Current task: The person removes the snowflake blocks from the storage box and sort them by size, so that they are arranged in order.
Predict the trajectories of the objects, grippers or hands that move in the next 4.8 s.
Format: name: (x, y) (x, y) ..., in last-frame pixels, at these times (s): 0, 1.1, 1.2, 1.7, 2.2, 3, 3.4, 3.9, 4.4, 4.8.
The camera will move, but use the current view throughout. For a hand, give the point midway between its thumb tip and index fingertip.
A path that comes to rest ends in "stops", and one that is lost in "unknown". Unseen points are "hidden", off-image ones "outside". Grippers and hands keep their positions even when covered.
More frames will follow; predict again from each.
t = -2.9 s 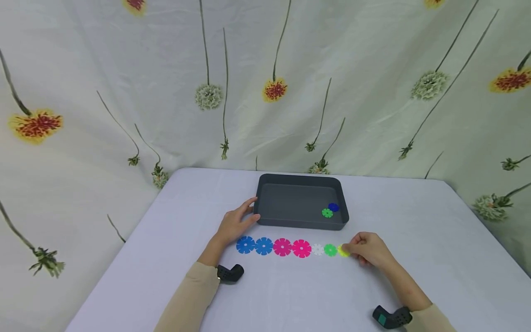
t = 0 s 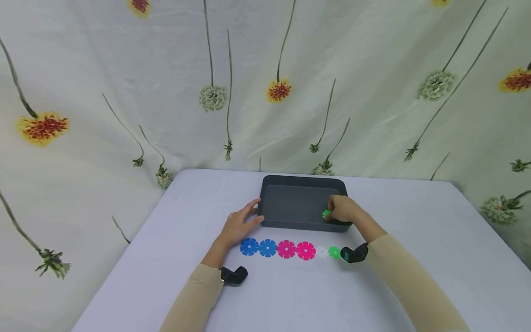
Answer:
small green snowflake block: (327, 214) (331, 210) (332, 210) (334, 213) (339, 219) (348, 227) (354, 231) (361, 240) (362, 252) (361, 253)
right hand: (317, 214) (322, 207) (323, 207) (325, 210) (330, 216) (340, 224) (344, 227) (350, 236) (351, 246) (352, 249)

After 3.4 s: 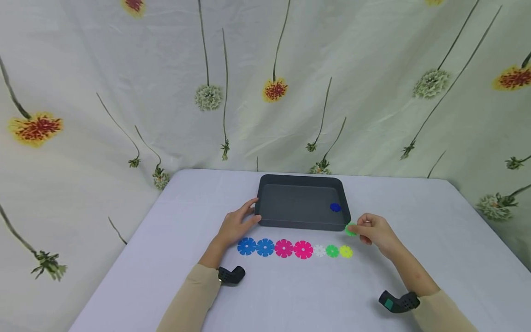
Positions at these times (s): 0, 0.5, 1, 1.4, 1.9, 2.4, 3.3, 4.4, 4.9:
small green snowflake block: (351, 230) (358, 238) (359, 250) stops
right hand: (342, 226) (347, 234) (349, 245) (349, 248) (349, 249) (350, 249) (351, 243) (341, 214) (330, 200)

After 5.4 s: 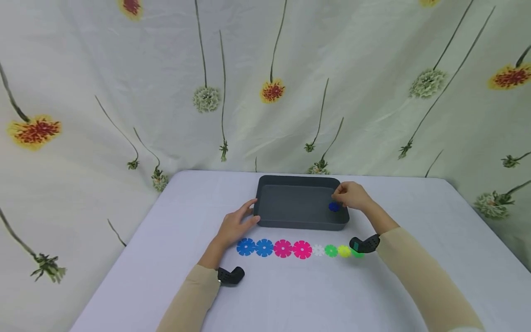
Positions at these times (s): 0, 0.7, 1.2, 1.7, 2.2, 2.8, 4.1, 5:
small dark blue snowflake block: (334, 207) (332, 206) (331, 205) (331, 206) (332, 201) (338, 199) (357, 212) (368, 230)
right hand: (324, 197) (321, 204) (321, 203) (320, 206) (322, 200) (327, 197) (347, 209) (358, 228)

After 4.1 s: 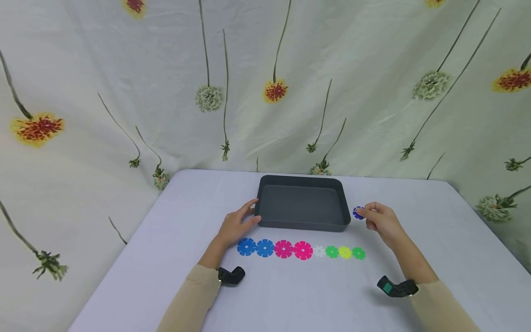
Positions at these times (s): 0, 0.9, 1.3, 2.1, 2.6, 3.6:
small dark blue snowflake block: (358, 213) (370, 232) (370, 243) (372, 253) stops
right hand: (349, 210) (359, 229) (360, 240) (361, 248) stops

